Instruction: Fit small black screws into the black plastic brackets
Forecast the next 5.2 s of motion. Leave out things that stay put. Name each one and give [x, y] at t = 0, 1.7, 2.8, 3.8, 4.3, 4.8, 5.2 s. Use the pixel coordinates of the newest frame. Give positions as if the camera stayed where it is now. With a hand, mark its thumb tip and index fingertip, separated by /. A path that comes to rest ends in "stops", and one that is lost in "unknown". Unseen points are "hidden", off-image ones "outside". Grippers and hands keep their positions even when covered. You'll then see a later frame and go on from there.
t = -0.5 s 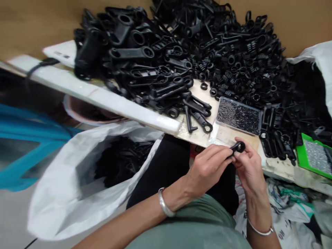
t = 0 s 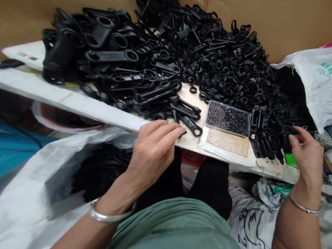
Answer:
black plastic bracket: [256, 146] [253, 144] [218, 151] [210, 143] stops
black plastic bracket: [176, 119] [194, 130] [179, 118] [179, 122] stops
small black screw: hidden hidden hidden hidden [233, 123] [234, 124] [225, 135]
left hand: [175, 136]/[190, 131] [193, 124]/[189, 124] [196, 132]/[199, 129] [216, 129]/[214, 137] [224, 119]/[220, 126] [219, 117]/[224, 117] [223, 131]/[221, 125]
right hand: [290, 136]/[293, 127] [257, 149]/[257, 140] [234, 150]/[229, 146] [231, 125]/[229, 122] [235, 123]/[231, 123] [234, 126]/[233, 123] [224, 139]/[228, 134]

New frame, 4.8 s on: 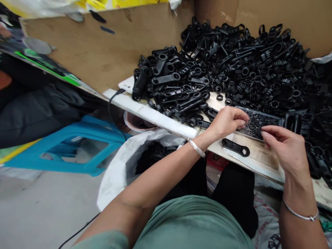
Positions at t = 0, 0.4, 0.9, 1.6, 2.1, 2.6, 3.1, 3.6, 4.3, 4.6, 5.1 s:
black plastic bracket: [236, 147] [236, 147] [236, 147] [236, 147] [236, 147] [238, 149] [240, 153] [244, 153] [246, 154] [246, 154] [242, 155]
small black screw: [261, 130] [251, 141] [249, 147] [249, 148] [249, 151] [258, 157] [251, 155] [254, 156] [255, 156] [257, 157] [250, 156]
left hand: [244, 123]/[250, 122] [249, 137]/[247, 131] [250, 146]/[247, 139] [248, 148]/[253, 146] [246, 153]/[257, 146] [230, 146]/[233, 146] [236, 154]/[240, 149] [241, 151]/[244, 150] [242, 148]/[244, 154] [240, 149]/[246, 153] [238, 158]/[242, 153]
right hand: [261, 132]/[261, 128] [250, 146]/[254, 141] [247, 150]/[252, 146] [248, 150]/[249, 146] [249, 149]/[251, 147] [259, 158]/[259, 157] [252, 157]/[250, 159] [256, 157]/[255, 158] [258, 158]/[256, 159] [259, 159]/[257, 159] [252, 158]/[250, 159]

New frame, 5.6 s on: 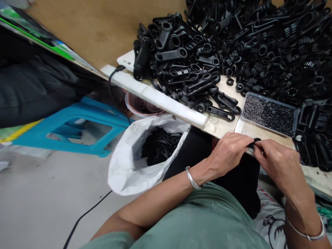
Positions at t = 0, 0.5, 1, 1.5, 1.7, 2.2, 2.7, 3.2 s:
black plastic bracket: [254, 142] [254, 142] [253, 142] [253, 141] [253, 143] [260, 143] [259, 143] [264, 145]
left hand: [250, 147]/[254, 142] [249, 146]/[254, 142] [248, 144]/[253, 143] [248, 144]/[254, 145] [250, 145]/[254, 144] [254, 148]/[260, 145] [255, 153]/[260, 148] [258, 157]/[265, 154]
right hand: [257, 146]/[256, 149] [257, 146]/[255, 148] [256, 143]/[256, 152] [257, 144]/[255, 148] [254, 144]/[252, 148] [260, 144]/[270, 133] [259, 145]/[263, 136] [260, 147]/[264, 137]

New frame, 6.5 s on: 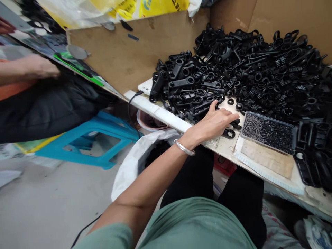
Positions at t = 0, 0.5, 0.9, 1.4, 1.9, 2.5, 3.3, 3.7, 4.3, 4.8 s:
black plastic bracket: [234, 120] [249, 152] [252, 148] [258, 160] [254, 155] [256, 155] [258, 157] stops
black plastic bracket: [234, 126] [234, 134] [234, 135] [245, 143] stops
small black screw: hidden hidden hidden hidden hidden [271, 137] [282, 148] [288, 151] [288, 155] [290, 164]
left hand: [226, 121]/[236, 120] [241, 145]/[248, 146] [241, 143]/[247, 142] [251, 160]/[253, 157] [250, 154]/[247, 156] [251, 161]/[248, 156] [251, 128]/[251, 133] [254, 126]/[254, 133] [250, 127]/[251, 131] [257, 127]/[256, 135]

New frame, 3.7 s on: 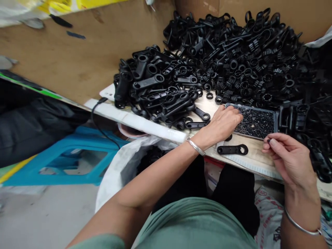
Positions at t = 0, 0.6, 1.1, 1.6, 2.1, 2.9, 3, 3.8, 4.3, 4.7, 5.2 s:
small black screw: [268, 139] [267, 143] [270, 152] [267, 156] [267, 156] [248, 149] [247, 149] [244, 143] [246, 145] [246, 146] [246, 148]
left hand: [234, 118]/[236, 125] [231, 119]/[233, 123] [238, 118]/[238, 126] [235, 117]/[236, 124] [234, 115]/[239, 118] [246, 146]/[236, 139] [245, 146]/[235, 139] [246, 146]/[241, 142] [245, 147]/[240, 143] [249, 150]/[242, 145] [251, 152]/[243, 148]
right hand: [269, 141]/[270, 136] [269, 147]/[269, 141] [272, 151]/[268, 149] [268, 155]/[265, 154] [267, 156]/[264, 154] [250, 153]/[254, 148] [247, 153]/[252, 147] [243, 147]/[246, 141] [245, 149]/[250, 145] stops

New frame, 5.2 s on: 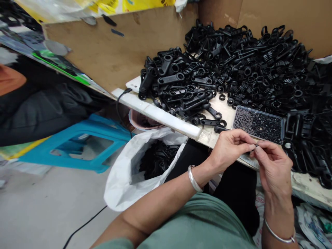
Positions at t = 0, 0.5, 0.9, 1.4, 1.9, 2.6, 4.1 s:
small black screw: [256, 145] [257, 145] [257, 145] [259, 147] [264, 155] [257, 155] [259, 156]
left hand: [263, 148]/[254, 144] [258, 147]/[255, 146] [256, 148]/[254, 146] [259, 148]/[259, 149] [234, 151]/[239, 146] [238, 155]/[241, 151] [248, 148]/[250, 153]
right hand: [254, 147]/[259, 144] [257, 147]/[257, 144] [257, 148]/[255, 146] [260, 147]/[259, 145] [264, 157]/[265, 155] [259, 158]/[257, 158] [260, 158]/[258, 158]

